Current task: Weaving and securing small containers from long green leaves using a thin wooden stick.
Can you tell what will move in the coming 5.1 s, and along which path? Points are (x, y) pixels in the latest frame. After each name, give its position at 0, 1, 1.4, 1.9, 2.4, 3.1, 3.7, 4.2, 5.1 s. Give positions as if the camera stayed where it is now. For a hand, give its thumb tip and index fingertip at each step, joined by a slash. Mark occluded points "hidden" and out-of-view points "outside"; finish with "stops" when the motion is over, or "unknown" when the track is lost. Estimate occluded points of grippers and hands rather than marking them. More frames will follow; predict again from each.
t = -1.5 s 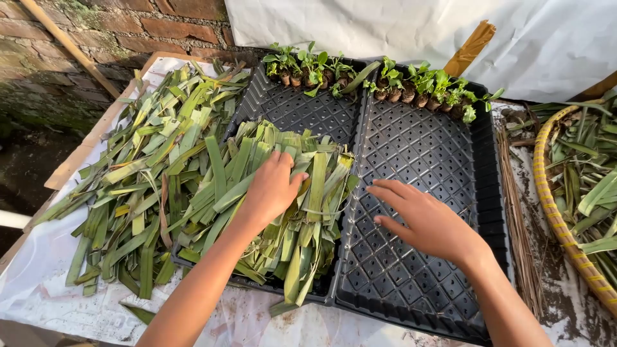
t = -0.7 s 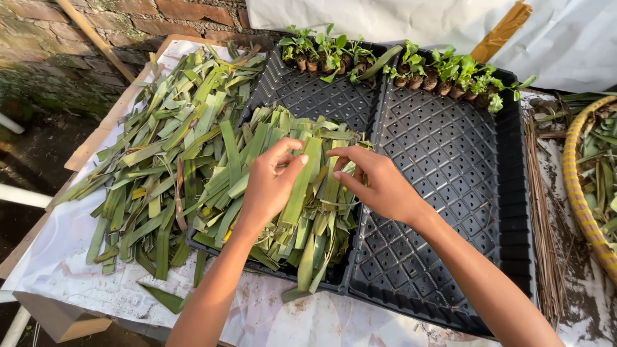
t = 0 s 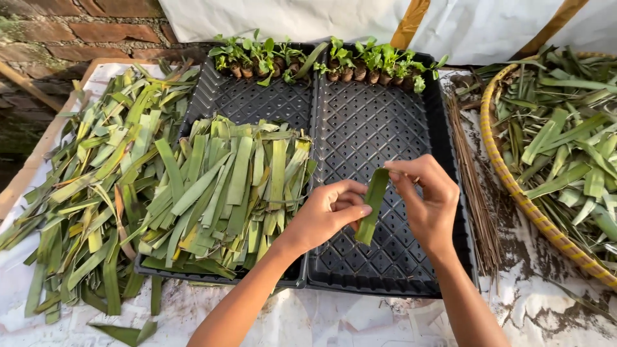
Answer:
green leaf strip: (372, 205) (362, 189) (356, 181) (356, 180) (361, 182) (360, 178) (376, 174) (371, 174) (398, 187)
left hand: (365, 210)/(374, 194) (363, 186)/(364, 180) (349, 172)/(359, 160) (354, 176)/(361, 159) (351, 180)/(365, 163) (352, 180)/(365, 163) (357, 181)/(362, 169) (368, 186)/(366, 176) (396, 191)/(393, 192)
right hand: (395, 169)/(387, 160) (374, 176)/(370, 156) (364, 180)/(356, 174) (355, 198)/(355, 179) (367, 181)/(369, 189) (360, 186)/(370, 190) (375, 177)/(382, 189) (370, 179)/(374, 190) (450, 180)/(444, 190)

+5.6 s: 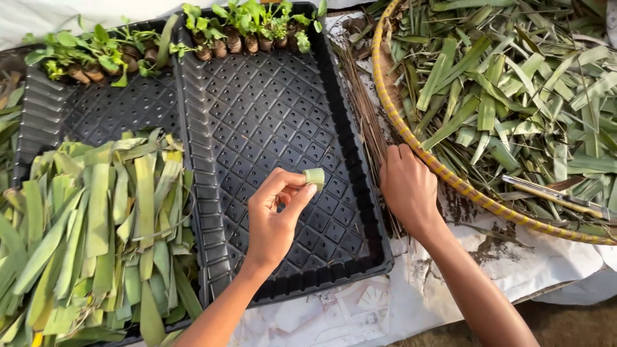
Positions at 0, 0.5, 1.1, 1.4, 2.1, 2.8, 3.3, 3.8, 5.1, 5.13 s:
green leaf strip: (314, 178) (299, 171) (125, 145) (111, 186) (212, 182) (206, 197) (214, 204) (207, 211) (220, 195) (218, 195)
thin wooden stick: hidden (401, 152) (318, 184) (322, 200) (341, 220) (318, 247) (317, 272) (306, 273) (315, 249) (314, 249)
left hand: (313, 185)/(312, 185) (295, 184)/(297, 185) (128, 167)/(125, 152) (115, 207)/(119, 193) (207, 199)/(211, 187) (211, 213)/(208, 209) (215, 231)/(189, 219) (200, 221)/(199, 225) (218, 209)/(220, 205) (214, 208)/(217, 203)
right hand: (383, 163)/(392, 166) (418, 186)/(419, 190) (430, 219)/(427, 217) (394, 213)/(391, 203) (228, 220)/(230, 217) (224, 208)/(219, 206) (237, 201)/(236, 205) (214, 222)/(225, 212) (229, 198)/(232, 209) (231, 198)/(232, 208)

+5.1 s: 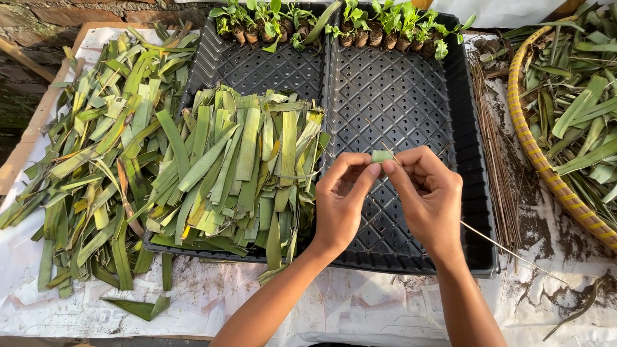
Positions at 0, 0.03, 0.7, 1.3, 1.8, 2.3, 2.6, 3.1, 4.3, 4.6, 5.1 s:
green leaf strip: (382, 157) (381, 156) (368, 163) (371, 167) (384, 174) (384, 183) (384, 188) (387, 182) (376, 177) (368, 168) (366, 182)
thin wooden stick: (468, 226) (468, 225) (479, 229) (479, 231) (481, 217) (482, 227) (485, 238) (490, 232) (490, 206) (493, 215) (448, 207)
left hand: (377, 168)/(378, 165) (375, 166)/(377, 163) (366, 168)/(364, 165) (373, 178)/(375, 177) (371, 173)/(383, 173) (373, 177)/(386, 178) (374, 183)/(386, 182) (375, 183)/(388, 180) (371, 180)/(378, 183) (365, 179)/(363, 180) (357, 185)/(355, 175)
right hand: (388, 162)/(387, 172) (391, 162)/(389, 171) (389, 175)/(377, 178) (393, 182)/(382, 187) (400, 179)/(389, 191) (398, 185)/(389, 198) (397, 190)/(389, 206) (396, 185)/(392, 202) (403, 186)/(400, 197) (401, 184)/(400, 189) (379, 190)/(384, 154)

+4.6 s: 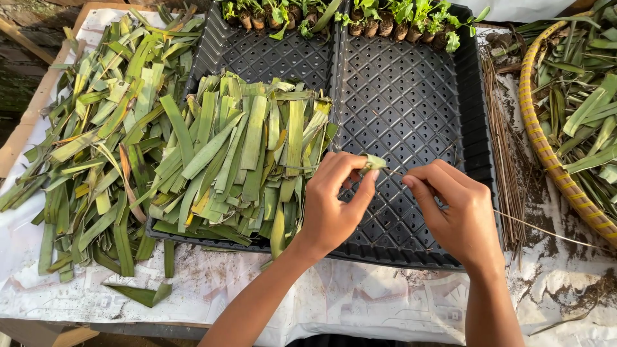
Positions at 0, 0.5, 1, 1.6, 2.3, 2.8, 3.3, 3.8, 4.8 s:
green leaf strip: (374, 163) (371, 177) (362, 140) (351, 95) stops
green leaf strip: (254, 133) (254, 133) (254, 133) (254, 133) (254, 133) (254, 133) (245, 105) (280, 126) (400, 165)
thin wooden stick: (499, 213) (453, 204) stops
left hand: (374, 173)/(372, 174) (364, 180)/(362, 169) (355, 193)/(363, 182) (300, 193)/(297, 165) (293, 182)/(285, 170) (252, 152)/(240, 134) (248, 167)/(245, 111) (277, 147)/(256, 120) (394, 173)/(395, 168)
right hand: (410, 179)/(408, 185) (387, 185)/(393, 148) (371, 153)/(373, 160) (341, 165)/(338, 145) (300, 166)/(293, 158) (287, 136)/(276, 125) (257, 114)/(265, 101) (287, 99)/(286, 76) (427, 132)/(433, 131)

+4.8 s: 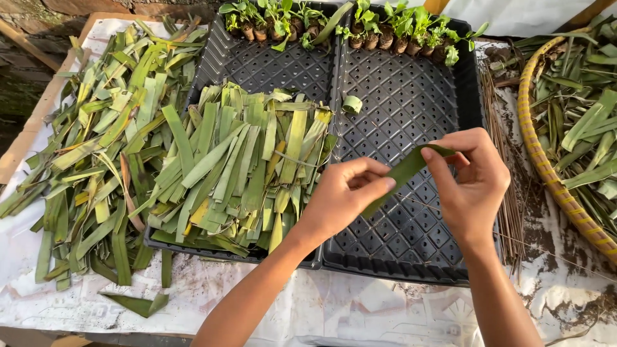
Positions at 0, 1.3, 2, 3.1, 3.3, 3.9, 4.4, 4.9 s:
green leaf strip: (400, 175) (394, 195) (380, 185) (391, 172) (400, 168) (400, 165) (372, 156) (354, 148)
thin wooden stick: (505, 237) (505, 237) (505, 237) (505, 237) (505, 237) (505, 237) (505, 237) (466, 232)
left hand: (393, 184)/(395, 178) (396, 190)/(401, 178) (371, 166)/(388, 167) (373, 170)/(393, 153) (377, 171)/(385, 161) (387, 171)/(394, 162) (364, 161)/(368, 159) (346, 151)/(350, 150)
right hand: (427, 144)/(433, 143) (419, 165)/(401, 170) (388, 178)/(386, 164) (391, 183)/(396, 180) (399, 178)/(403, 180) (399, 174)/(404, 182) (377, 184)/(386, 172) (394, 183)/(382, 179)

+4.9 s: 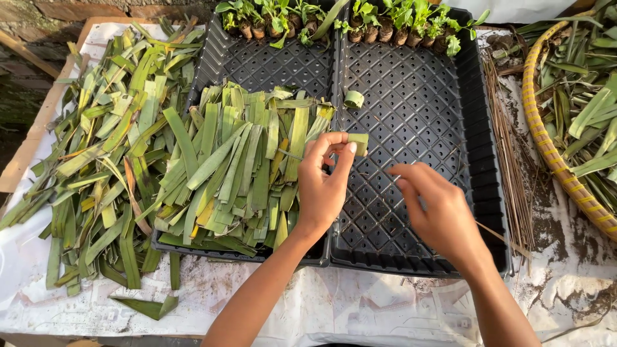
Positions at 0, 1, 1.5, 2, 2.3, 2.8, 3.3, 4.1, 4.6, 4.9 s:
green leaf strip: (358, 145) (382, 154) (390, 163) (389, 168) (387, 170) (383, 173) (382, 168) stops
thin wooden stick: (480, 226) (472, 224) (472, 224) (487, 213) (484, 217) (476, 227) (475, 216) (468, 203) (485, 210) (483, 201)
left hand: (350, 148)/(354, 147) (376, 161)/(383, 157) (380, 168)/(391, 164) (375, 164)/(386, 165) (378, 163)/(389, 168) (374, 164)/(385, 169) (373, 162)/(385, 164) (379, 171)/(385, 166) (379, 169)/(387, 168) (382, 172)/(388, 171)
right hand: (399, 179)/(387, 175) (399, 169)/(387, 172) (397, 173)/(391, 181) (404, 173)/(394, 181) (402, 174)/(394, 184) (395, 181)/(396, 181) (402, 170)/(393, 179) (393, 167)/(387, 175) (396, 173)/(389, 176) (397, 171)/(393, 176)

